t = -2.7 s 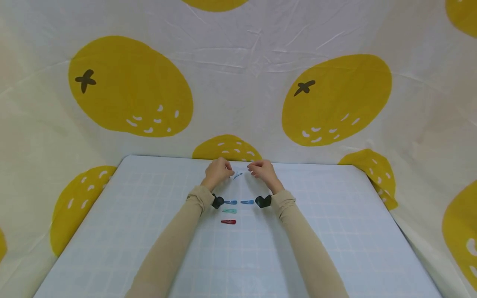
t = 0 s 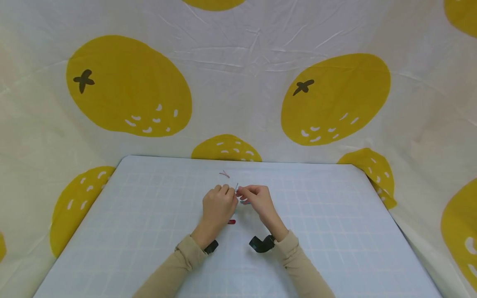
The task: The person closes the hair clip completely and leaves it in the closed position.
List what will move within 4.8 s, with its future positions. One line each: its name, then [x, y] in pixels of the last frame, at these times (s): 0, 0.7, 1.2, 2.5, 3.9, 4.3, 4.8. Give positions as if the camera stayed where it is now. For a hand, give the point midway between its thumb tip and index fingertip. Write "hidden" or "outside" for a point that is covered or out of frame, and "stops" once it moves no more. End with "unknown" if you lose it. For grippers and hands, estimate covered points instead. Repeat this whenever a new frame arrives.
blue snap hair clip: [236, 189] [239, 205] [239, 220] [244, 202] [247, 209] stops
left hand: [231, 195] [237, 212] [239, 220] [239, 204] [241, 211] [240, 213] [240, 215]
right hand: [238, 192] [240, 207] [239, 220] [246, 203] [251, 212] stops

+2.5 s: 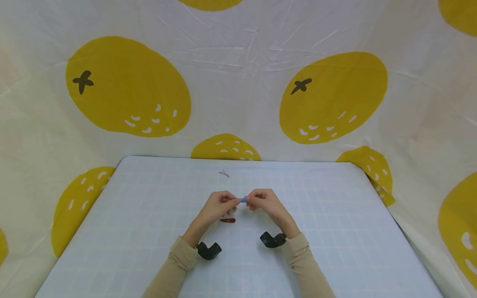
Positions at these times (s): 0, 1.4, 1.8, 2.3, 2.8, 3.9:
blue snap hair clip: [243, 200] [246, 207] [246, 208] [246, 210] [246, 211] [247, 204]
left hand: [239, 203] [241, 210] [240, 212] [240, 213] [240, 215] [243, 206]
right hand: [246, 201] [251, 211] [251, 213] [252, 214] [251, 215] [252, 206]

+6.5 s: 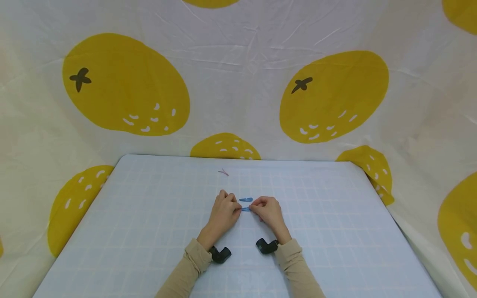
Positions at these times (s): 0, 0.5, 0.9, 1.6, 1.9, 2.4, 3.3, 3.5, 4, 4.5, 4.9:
left hand: [240, 210] [240, 211] [240, 211] [238, 208] [236, 205] [230, 201] [217, 179] [216, 176] stops
right hand: [251, 209] [250, 209] [250, 207] [252, 205] [252, 203] [255, 198] [254, 173] [252, 169] [246, 163] [232, 170] [227, 175]

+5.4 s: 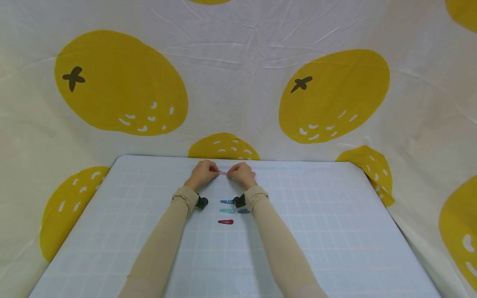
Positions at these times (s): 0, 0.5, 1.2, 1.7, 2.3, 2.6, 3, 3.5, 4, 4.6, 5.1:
pink snap hair clip: [223, 173] [223, 169] [229, 165] [234, 171] [238, 181] [240, 191] [243, 202] [244, 218] [244, 228] [245, 233] [245, 234]
left hand: [217, 174] [217, 171] [223, 167] [228, 174] [231, 185] [234, 193] [237, 206] [238, 219] [238, 228] [240, 237] [240, 238]
right hand: [227, 175] [227, 170] [233, 166] [239, 171] [244, 182] [245, 191] [248, 204] [248, 219] [249, 229] [247, 235] [247, 237]

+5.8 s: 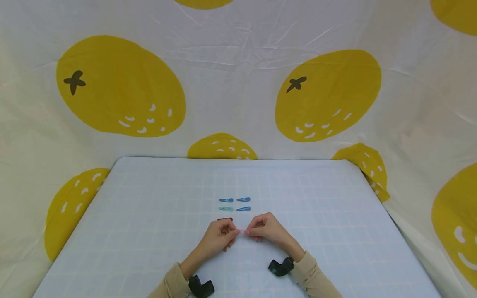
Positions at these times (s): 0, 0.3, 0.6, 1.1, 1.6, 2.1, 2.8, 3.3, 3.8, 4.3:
pink snap hair clip: [242, 231] [242, 231] [242, 231] [241, 231] [242, 230] [242, 230] [244, 228] [244, 226] [244, 223] [244, 220]
left hand: [237, 236] [236, 237] [236, 237] [236, 237] [235, 236] [236, 235] [239, 232] [240, 230] [238, 228] [239, 222]
right hand: [245, 235] [245, 235] [245, 235] [245, 235] [246, 235] [245, 234] [246, 231] [249, 230] [247, 226] [248, 219]

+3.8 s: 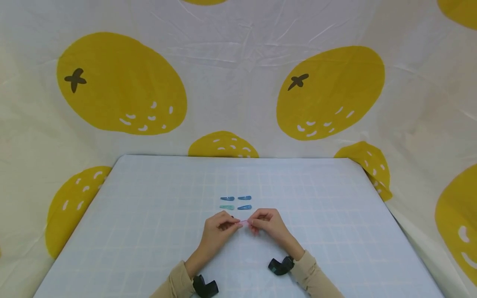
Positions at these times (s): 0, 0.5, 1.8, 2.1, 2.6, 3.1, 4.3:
left hand: [239, 226] [240, 221] [241, 215] [241, 218] stops
right hand: [248, 224] [249, 217] [249, 215] [249, 218] stops

